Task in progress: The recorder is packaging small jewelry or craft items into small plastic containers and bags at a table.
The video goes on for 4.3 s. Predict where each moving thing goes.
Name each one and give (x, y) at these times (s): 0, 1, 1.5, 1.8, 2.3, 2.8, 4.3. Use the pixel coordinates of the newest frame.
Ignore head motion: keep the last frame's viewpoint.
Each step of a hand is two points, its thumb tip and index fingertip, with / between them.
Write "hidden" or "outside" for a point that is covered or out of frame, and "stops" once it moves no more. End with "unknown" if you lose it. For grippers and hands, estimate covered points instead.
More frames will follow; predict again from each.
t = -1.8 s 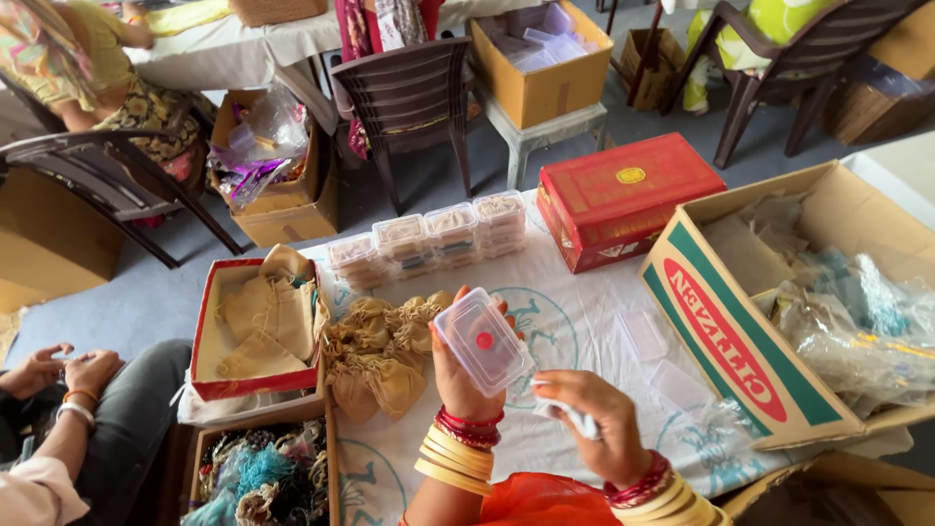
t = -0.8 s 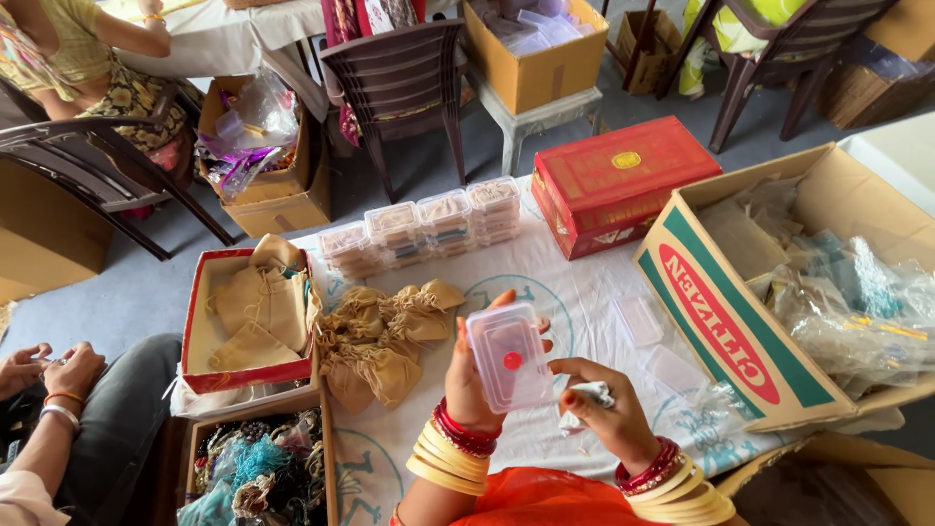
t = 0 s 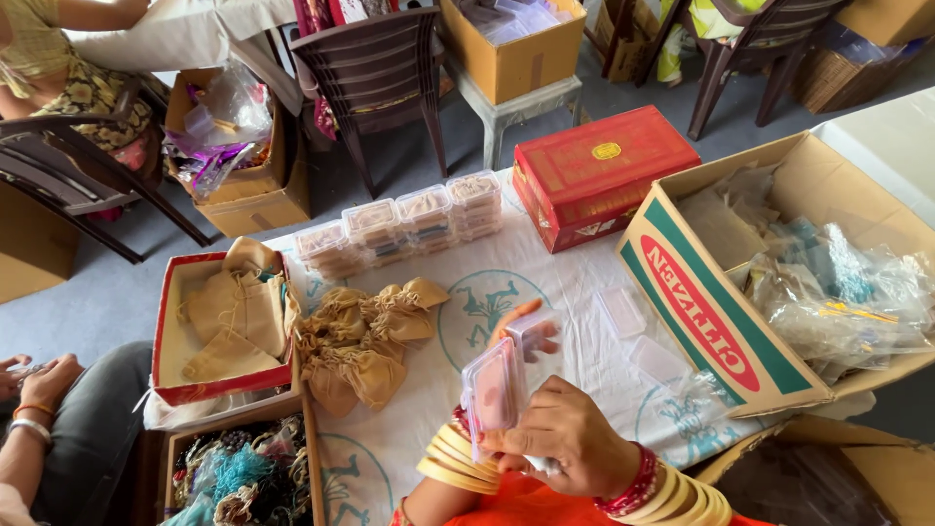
clear plastic container with red sticker: (508, 368) (479, 377) (507, 396) (513, 402) (479, 422) (458, 353) (499, 343)
white wiping cloth: (541, 462) (508, 479) (532, 344) (542, 337) (552, 425) (571, 353) (585, 399)
left hand: (521, 339)/(534, 305) (451, 348)/(481, 302) (484, 364)/(519, 327) (496, 390)/(498, 328) (496, 436)/(528, 368) (451, 307)/(495, 284) (473, 306)/(515, 300)
right hand: (505, 466)/(489, 444) (507, 509)/(479, 464) (511, 389)/(509, 381) (515, 374)/(519, 363) (527, 418)/(521, 396) (559, 378)/(556, 358) (584, 375)/(582, 360)

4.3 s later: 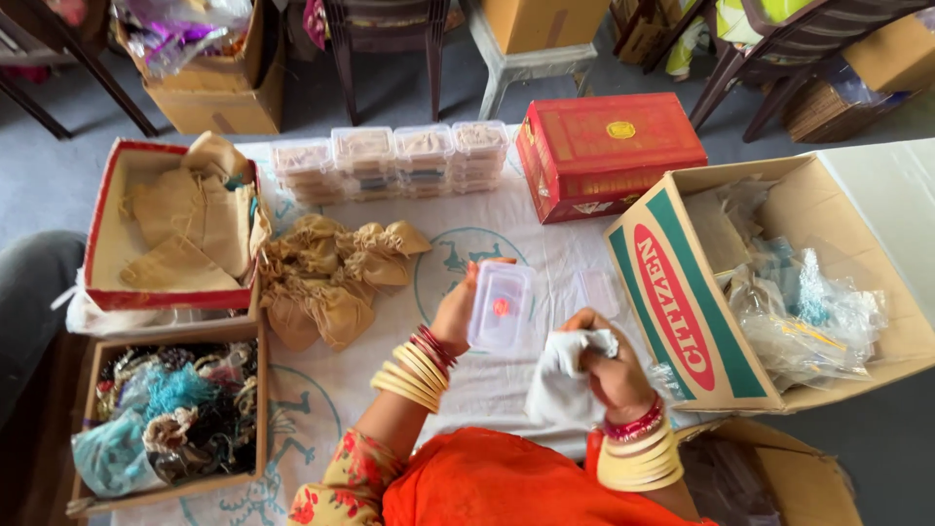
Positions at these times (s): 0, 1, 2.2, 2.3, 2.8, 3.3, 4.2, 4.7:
white wiping cloth: (567, 374) (549, 358) stops
beige drawstring pouch: (337, 314) (337, 314) (480, 301) (496, 307) (500, 318) (487, 333) (489, 326) (484, 325)
beige drawstring pouch: hidden hidden (471, 315) (488, 323) (493, 337) (348, 287) (340, 316) (340, 316)
left hand: (470, 261)/(511, 264) (427, 310)/(431, 311) (478, 319)/(471, 297) (489, 323)/(485, 310) (487, 358)/(488, 330) (359, 305)/(354, 302) (482, 356)/(485, 333) (478, 337)/(470, 328)
right hand: (572, 351)/(572, 336) (532, 321)/(527, 315) (500, 356)/(504, 327) (504, 351)/(518, 319) (505, 356)/(524, 315) (504, 359)/(497, 331) (504, 358)/(502, 342) (502, 342)/(500, 331)

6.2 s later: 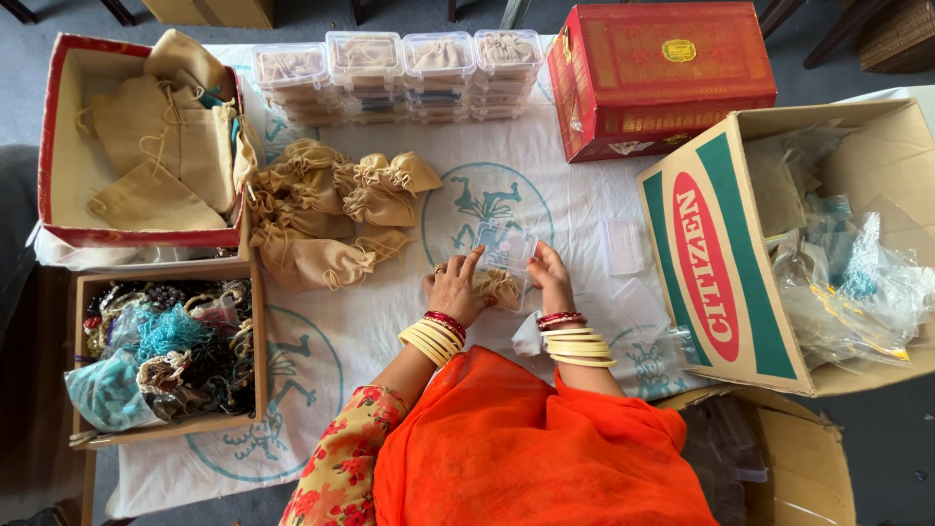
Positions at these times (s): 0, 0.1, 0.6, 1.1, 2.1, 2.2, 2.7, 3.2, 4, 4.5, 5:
clear plastic container with red sticker: (504, 270) (502, 270) (495, 285) (494, 281) (505, 283) (501, 278) (380, 111) (306, 47) (290, 52) stops
beige drawstring pouch: (497, 286) (495, 285) (495, 285) (494, 285) (502, 285) (484, 260) (377, 118) (306, 55) (294, 61) stops
left hand: (493, 302)/(481, 247) (493, 302)/(477, 245) (488, 300)/(471, 263) (479, 306)/(479, 271) (491, 304)/(480, 263) (500, 310)/(502, 260) (357, 127)/(369, 94) (287, 73)/(300, 28) (409, 142)/(409, 136) (715, 516)/(735, 473) outside
right hand: (531, 259)/(537, 243) (547, 254)/(540, 243) (517, 306)/(520, 303) (516, 309)/(521, 307) (516, 310)/(531, 279) (526, 305)/(548, 274) (519, 304)/(538, 272) (516, 303)/(532, 270) (510, 313)/(525, 280) unknown

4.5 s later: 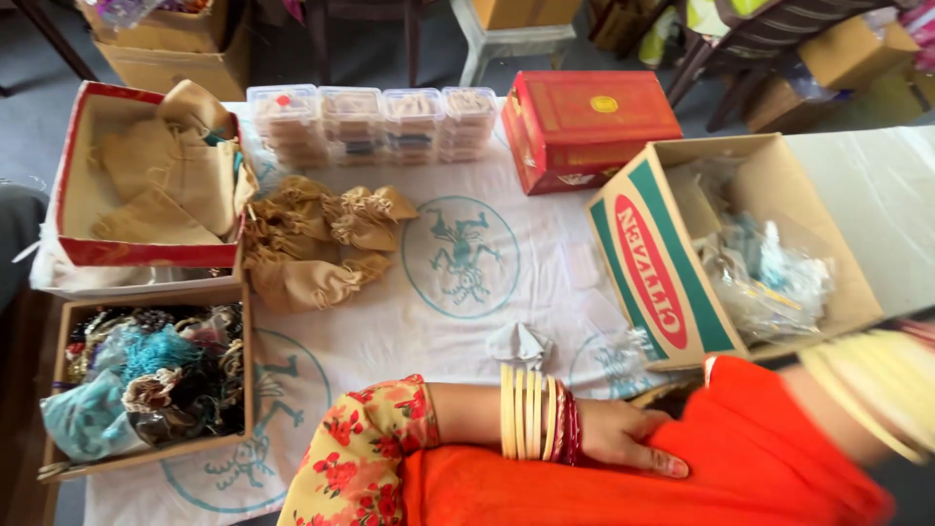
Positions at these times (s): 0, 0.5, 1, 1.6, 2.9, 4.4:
white wiping cloth: (520, 345) (520, 345) (520, 345) (520, 345) (536, 342) (498, 345)
small clear plastic container: (600, 313) (600, 313) (600, 313) (600, 313) (465, 255) (498, 294)
left hand: (674, 463)/(687, 433) outside/(563, 505) (523, 378)/(526, 346) (520, 336)/(511, 309) (460, 281)/(448, 258) (518, 342)/(499, 257)

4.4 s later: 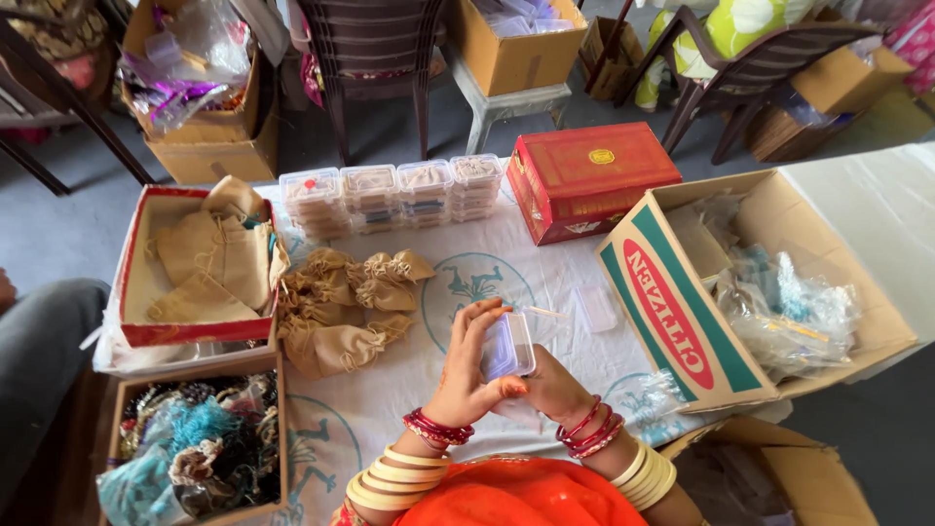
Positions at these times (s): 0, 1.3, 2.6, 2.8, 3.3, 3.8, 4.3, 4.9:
white wiping cloth: (516, 394) (601, 326) (564, 353) (566, 342) (559, 320) (568, 297) (572, 293) (499, 351)
small clear plastic container: (510, 343) (575, 362) (523, 310) (529, 321) (542, 324) (560, 353) (551, 330) (480, 312)
left hand: (528, 391)/(503, 310) (567, 389)/(540, 332) (491, 326)/(486, 285) (477, 313)/(491, 278) (484, 311)/(497, 269) (526, 338)/(515, 301) (533, 316)/(521, 284) (458, 308)/(473, 286)
right hand: (495, 380)/(486, 365) (582, 333)/(591, 307) (553, 366)/(542, 337) (547, 357)/(537, 331) (540, 339)/(528, 307) (547, 320)/(535, 275) (561, 314)/(552, 267) (512, 345)/(501, 303)

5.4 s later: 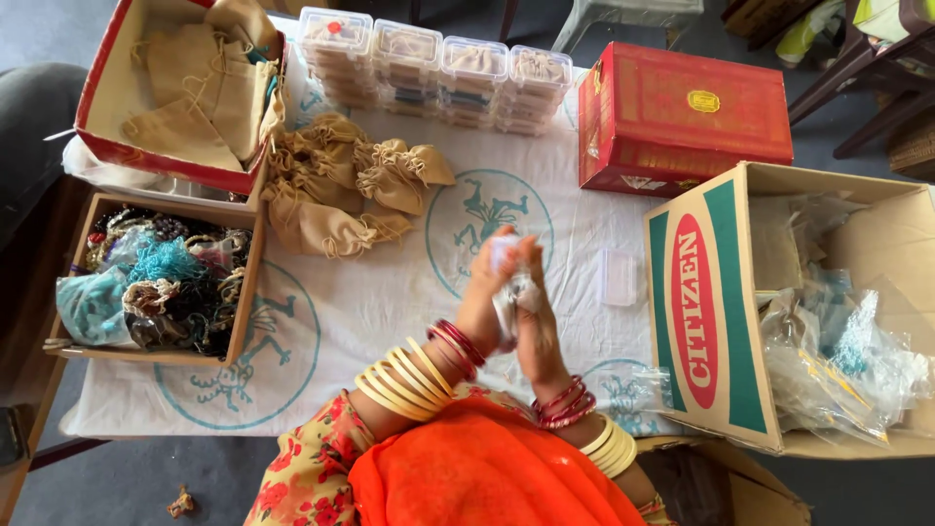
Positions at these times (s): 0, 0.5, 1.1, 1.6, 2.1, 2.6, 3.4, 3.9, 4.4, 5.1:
white wiping cloth: (516, 300) (518, 325) (606, 299) (531, 301) (512, 290) (583, 295) (546, 273) (518, 299) (601, 257) (564, 280)
small clear plastic container: (504, 263) (516, 283) (495, 317) (515, 338) (505, 282) (553, 326) (532, 314) (534, 260) (535, 335) (540, 326)
left hand: (511, 257)/(513, 231) (523, 275)/(520, 251) (494, 291)/(505, 285) (502, 286)/(542, 291) (507, 278)/(519, 252) (542, 299)/(555, 271) (519, 293)/(555, 287) (488, 251)/(548, 253) (515, 290)/(560, 306) (539, 306)/(557, 286)
right hand: (530, 290)/(532, 244) (537, 287)/(542, 240) (666, 256)/(631, 237) (564, 313)/(557, 292) (505, 335)/(505, 281) (617, 258)/(591, 224) (549, 269)/(548, 247) (519, 317)/(513, 280) (598, 254)/(581, 257) (556, 259)/(541, 249)

